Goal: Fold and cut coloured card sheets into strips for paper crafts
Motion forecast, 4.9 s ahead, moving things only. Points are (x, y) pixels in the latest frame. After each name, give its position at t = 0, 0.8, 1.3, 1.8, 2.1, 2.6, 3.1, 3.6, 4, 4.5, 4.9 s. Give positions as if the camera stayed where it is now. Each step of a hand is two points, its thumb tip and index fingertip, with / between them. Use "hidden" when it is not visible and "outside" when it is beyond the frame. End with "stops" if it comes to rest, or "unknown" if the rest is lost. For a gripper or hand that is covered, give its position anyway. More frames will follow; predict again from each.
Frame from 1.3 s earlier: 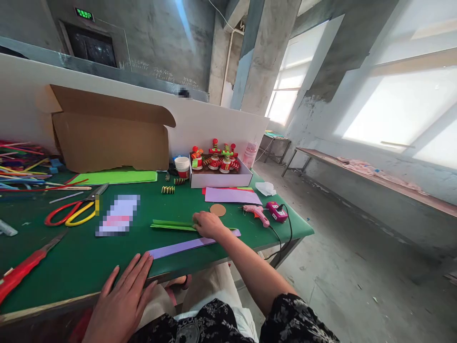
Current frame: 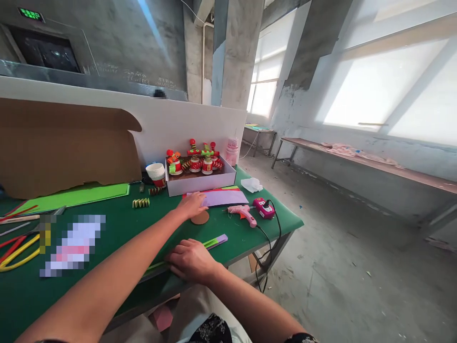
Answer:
wide purple card sheet: (220, 198) (219, 195) (191, 187) (151, 231) (118, 266) (150, 276) (148, 270) (147, 278) (147, 283) (153, 277) (154, 277)
narrow green card strips: (166, 263) (207, 243) (161, 261) (197, 199) (204, 191) stops
narrow purple card strips: (213, 243) (215, 241) (170, 262) (206, 193) (213, 193) stops
left hand: (208, 206)/(207, 199) (209, 203)/(207, 197) (162, 179)/(167, 179) unknown
right hand: (166, 268)/(170, 263) (166, 266)/(168, 261) (174, 260)/(171, 262) (204, 195)/(199, 197) (211, 192)/(205, 184) (156, 301)/(147, 281) (205, 247)/(202, 253) (206, 242)/(210, 252) (209, 252)/(213, 260) (208, 249)/(218, 260) (209, 248)/(217, 260)

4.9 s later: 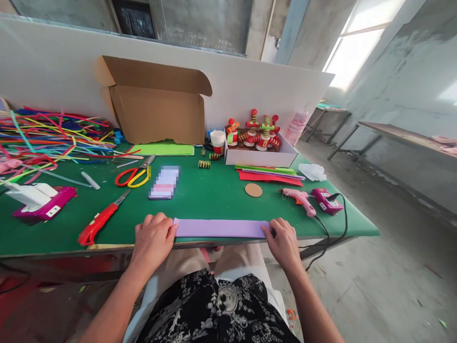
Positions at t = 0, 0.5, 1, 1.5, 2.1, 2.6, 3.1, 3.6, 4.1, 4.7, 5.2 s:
left hand: (175, 223)/(171, 232) (174, 222)/(171, 231) (172, 222)/(167, 233) (171, 223)/(166, 232) (170, 225)/(180, 216) (173, 233)/(203, 231) (170, 253)/(202, 232) (183, 254)/(215, 237) (191, 260)/(218, 238) (195, 262)/(213, 243) (193, 259)/(215, 241)
right hand: (263, 223)/(269, 236) (263, 223)/(268, 235) (261, 228)/(266, 236) (263, 227)/(267, 235) (263, 226)/(267, 233) (265, 227)/(266, 226) (265, 226)/(263, 228) (265, 226)/(263, 229) (255, 236)/(248, 223) (202, 275)/(214, 234) (208, 273)/(219, 234)

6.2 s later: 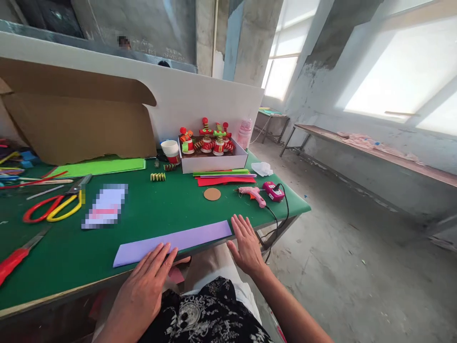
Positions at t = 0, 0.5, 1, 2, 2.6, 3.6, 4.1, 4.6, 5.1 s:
wide purple card sheet: (177, 241) (183, 227) (183, 228) (183, 228) (185, 229) (181, 230) (182, 228) (186, 226) (181, 229)
red-handled knife: (14, 259) (14, 259) (14, 259) (14, 259) (14, 259) (14, 259) outside outside outside
left hand: (154, 279)/(177, 248) (167, 263)/(179, 236) (122, 281)/(139, 246) (165, 258)/(157, 228) (134, 269)/(135, 241) (146, 266)/(140, 233) (22, 248)/(11, 245) (135, 258)/(133, 230) (135, 266)/(140, 248)
right hand: (223, 242)/(227, 218) (166, 269)/(177, 231) (167, 267)/(177, 230) (174, 255)/(178, 231) (110, 283)/(128, 236) (213, 226)/(221, 209) (159, 238)/(168, 210) (126, 283)/(130, 239) (144, 277)/(149, 238)

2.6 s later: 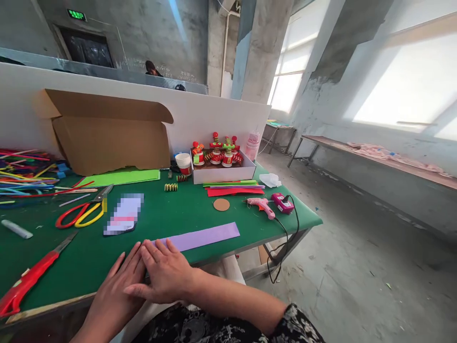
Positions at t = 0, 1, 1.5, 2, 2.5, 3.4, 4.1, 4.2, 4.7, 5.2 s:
red-handled knife: (36, 273) (36, 273) (43, 263) (30, 274) (30, 274) (45, 264) (85, 268) (91, 266) stops
left hand: (145, 278)/(149, 250) (157, 276)/(152, 242) (51, 252)/(41, 250) (147, 267)/(148, 239) (147, 275)/(152, 257) (51, 262)/(47, 255) (66, 283)/(97, 255) (67, 283)/(100, 254) stops
right hand: (124, 290)/(142, 244) (221, 238)/(229, 220) (171, 248)/(179, 220) (138, 293)/(143, 248) (155, 287)/(161, 247) (174, 232)/(177, 216) stops

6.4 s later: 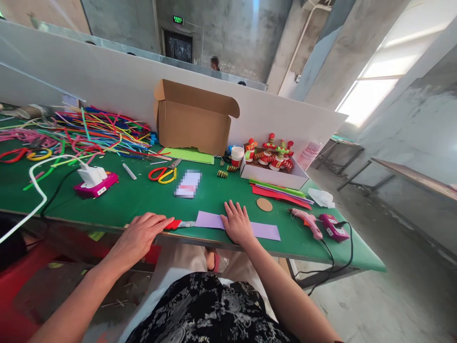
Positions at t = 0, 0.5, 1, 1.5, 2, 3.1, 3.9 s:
red-handled knife: (169, 226) (169, 223) (169, 224) (174, 225) (176, 225) (178, 227) (182, 230)
left hand: (153, 227)/(173, 220) (151, 226)/(173, 218) (153, 226)/(174, 219) (155, 228)/(178, 219) (156, 228)/(179, 220) (160, 232)/(182, 222) (164, 234)/(186, 224)
right hand: (221, 215)/(225, 203) (222, 223)/(202, 218) stops

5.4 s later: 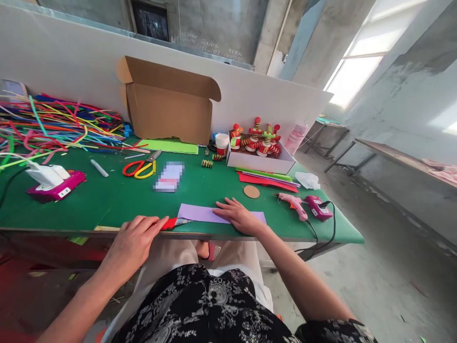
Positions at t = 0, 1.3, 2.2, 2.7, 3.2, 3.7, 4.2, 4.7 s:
red-handled knife: (165, 225) (182, 226) (192, 224) (192, 225) (198, 225) stops
left hand: (147, 231)/(168, 218) (163, 233)/(185, 220) (171, 232)/(192, 220) (173, 234)/(196, 220) (178, 232)/(199, 220) (179, 231)/(200, 219) (179, 232)/(200, 220) (183, 233)/(204, 220)
right hand: (225, 214)/(211, 210) (225, 214)/(210, 213) (226, 215)/(209, 213) (226, 215)/(209, 212) (226, 215)/(210, 212) (231, 214)/(215, 210) (242, 216)/(227, 213) (241, 216)/(227, 213)

